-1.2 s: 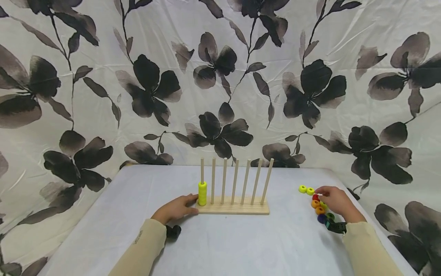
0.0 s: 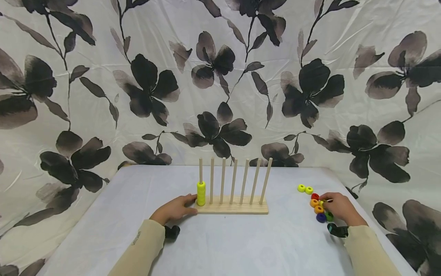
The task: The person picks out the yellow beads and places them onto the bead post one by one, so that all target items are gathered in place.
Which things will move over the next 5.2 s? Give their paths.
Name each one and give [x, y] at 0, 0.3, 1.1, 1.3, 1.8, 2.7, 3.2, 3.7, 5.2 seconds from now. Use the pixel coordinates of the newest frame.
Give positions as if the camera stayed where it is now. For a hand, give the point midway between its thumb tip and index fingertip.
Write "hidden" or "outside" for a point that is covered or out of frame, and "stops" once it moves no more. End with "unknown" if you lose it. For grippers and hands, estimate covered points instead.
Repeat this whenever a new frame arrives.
yellow bead: [321, 203] [322, 201] [309, 183] [307, 182] [303, 177] [285, 164] [268, 154] [250, 148] [210, 150]
right hand: [314, 201] [312, 196] [297, 183] [295, 183] [292, 177] [275, 166] [258, 155] [240, 150] [202, 151]

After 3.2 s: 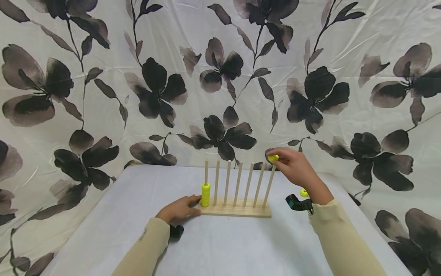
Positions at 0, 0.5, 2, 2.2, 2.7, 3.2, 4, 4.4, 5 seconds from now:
yellow bead: [274, 158] [256, 152] [216, 152] [213, 154] [207, 156] [206, 159] [205, 182] stops
right hand: [263, 159] [246, 153] [208, 154] [205, 154] [199, 157] [199, 160] [200, 161] [215, 156] [260, 146]

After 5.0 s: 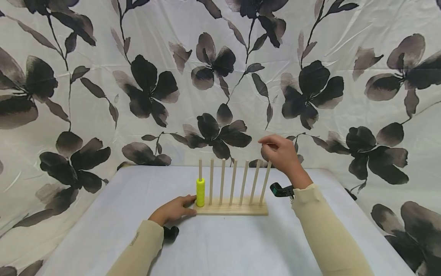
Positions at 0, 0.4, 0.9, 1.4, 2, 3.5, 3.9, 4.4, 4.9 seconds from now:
yellow bead: [308, 192] [308, 192] [308, 192] [308, 192] hidden [306, 181] [304, 179] [297, 177] [288, 165]
right hand: [255, 143] [269, 148] [280, 158] [286, 172] [294, 187] [296, 181] [293, 180] [286, 178] [279, 165]

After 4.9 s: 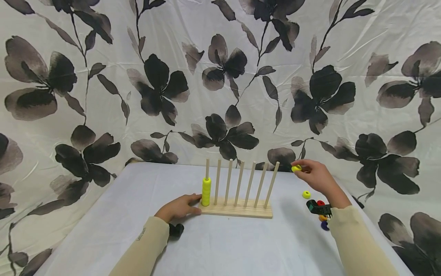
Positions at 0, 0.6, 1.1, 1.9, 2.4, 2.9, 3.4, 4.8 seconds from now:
yellow bead: [296, 169] [289, 157] [280, 152] [257, 148] [240, 148] [226, 150] [215, 151] [208, 158]
right hand: [286, 169] [281, 157] [271, 153] [248, 149] [232, 149] [218, 150] [207, 152] [201, 158]

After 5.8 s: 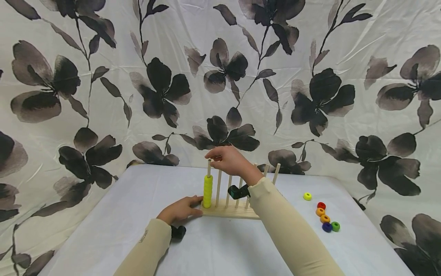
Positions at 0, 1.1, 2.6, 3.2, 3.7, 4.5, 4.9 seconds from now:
right hand: [202, 161] [234, 152] [285, 168] [292, 185] [294, 193] [298, 197] [299, 197]

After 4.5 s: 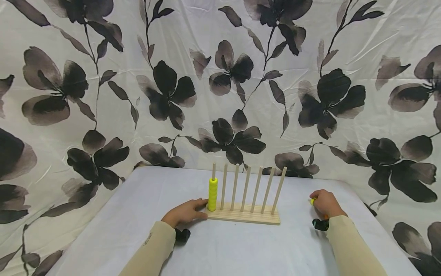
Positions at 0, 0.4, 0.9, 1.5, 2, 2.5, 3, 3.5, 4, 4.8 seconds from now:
yellow bead: [312, 201] [314, 202] [314, 197] [310, 187] [304, 175] [297, 163] [283, 156] [266, 153] [251, 152] [227, 157]
right hand: [306, 201] [307, 201] [305, 197] [299, 186] [293, 174] [286, 162] [272, 156] [255, 154] [241, 154] [218, 157]

